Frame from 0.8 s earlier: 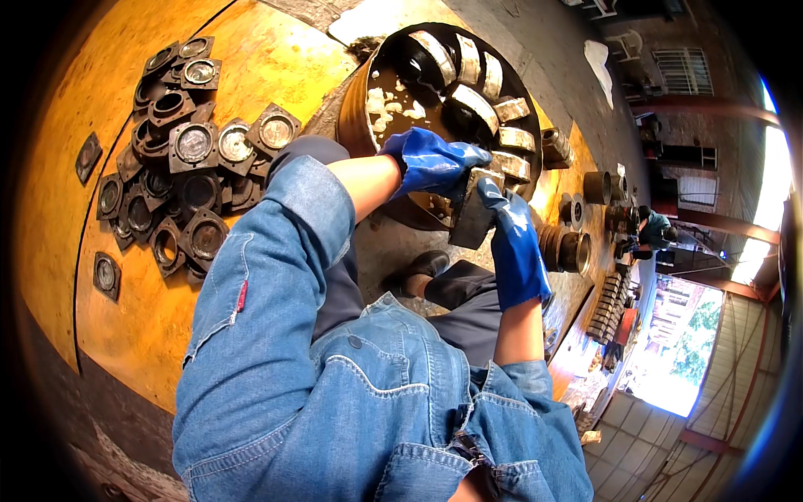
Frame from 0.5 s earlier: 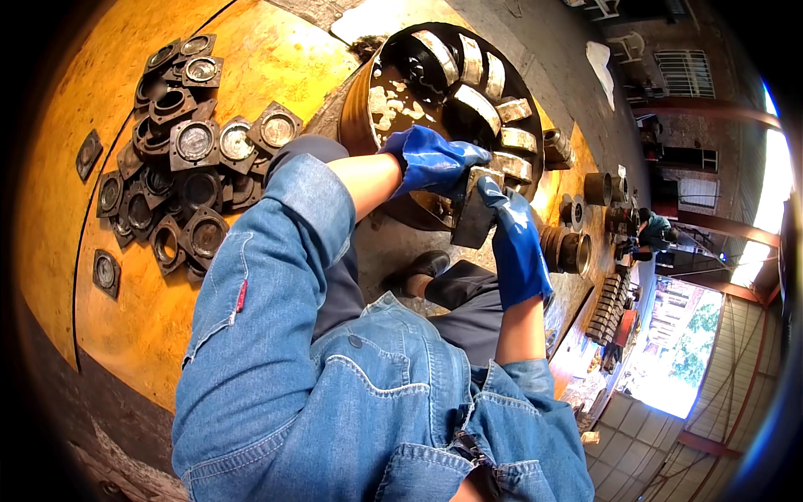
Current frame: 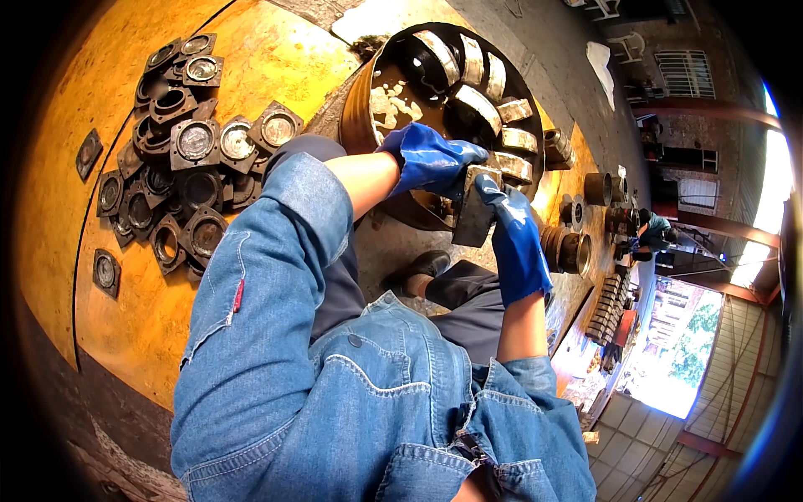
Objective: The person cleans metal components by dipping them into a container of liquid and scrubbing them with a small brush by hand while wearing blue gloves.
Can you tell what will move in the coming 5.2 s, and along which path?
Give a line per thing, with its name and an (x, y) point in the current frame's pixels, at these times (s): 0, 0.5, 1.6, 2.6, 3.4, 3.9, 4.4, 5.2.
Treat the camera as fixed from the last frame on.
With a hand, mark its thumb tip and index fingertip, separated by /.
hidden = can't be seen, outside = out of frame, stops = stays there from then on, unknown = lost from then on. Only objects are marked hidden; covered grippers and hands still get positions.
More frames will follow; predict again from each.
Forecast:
left hand: (467, 187)/(484, 157) (465, 192)/(484, 156) (486, 151)/(461, 182) (488, 153)/(464, 184) (491, 152)/(466, 188) (487, 152)/(469, 183) stops

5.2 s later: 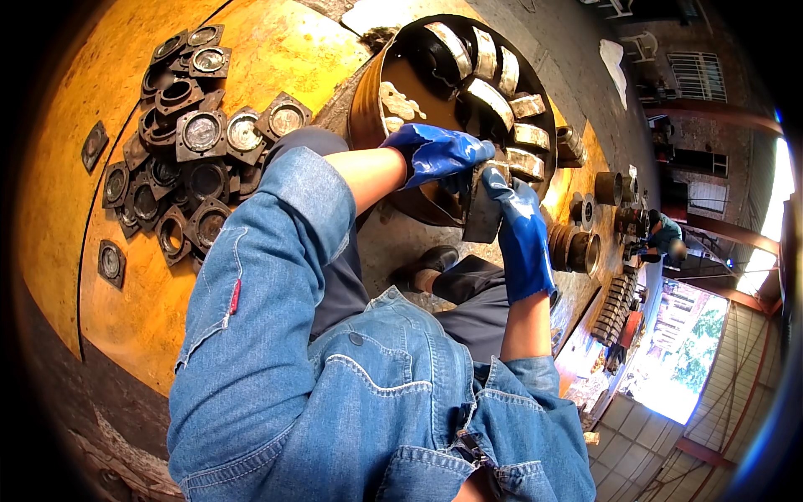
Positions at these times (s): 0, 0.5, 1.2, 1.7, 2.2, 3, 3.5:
square metal bearing housing: (483, 202) (482, 202) (483, 201) (484, 201) (483, 202) (485, 206) (488, 168)
left hand: (498, 149)/(481, 175) (498, 146)/(478, 178) (500, 145)/(479, 177) (501, 146)/(481, 177) (502, 145)/(482, 176) (504, 153)/(481, 181) (484, 163)/(485, 152)
right hand: (499, 178)/(491, 184) (500, 179)/(497, 188) (498, 178)/(497, 186) (498, 175)/(492, 188) (499, 173)/(496, 184) (500, 179)/(498, 189) (474, 182)/(488, 180)

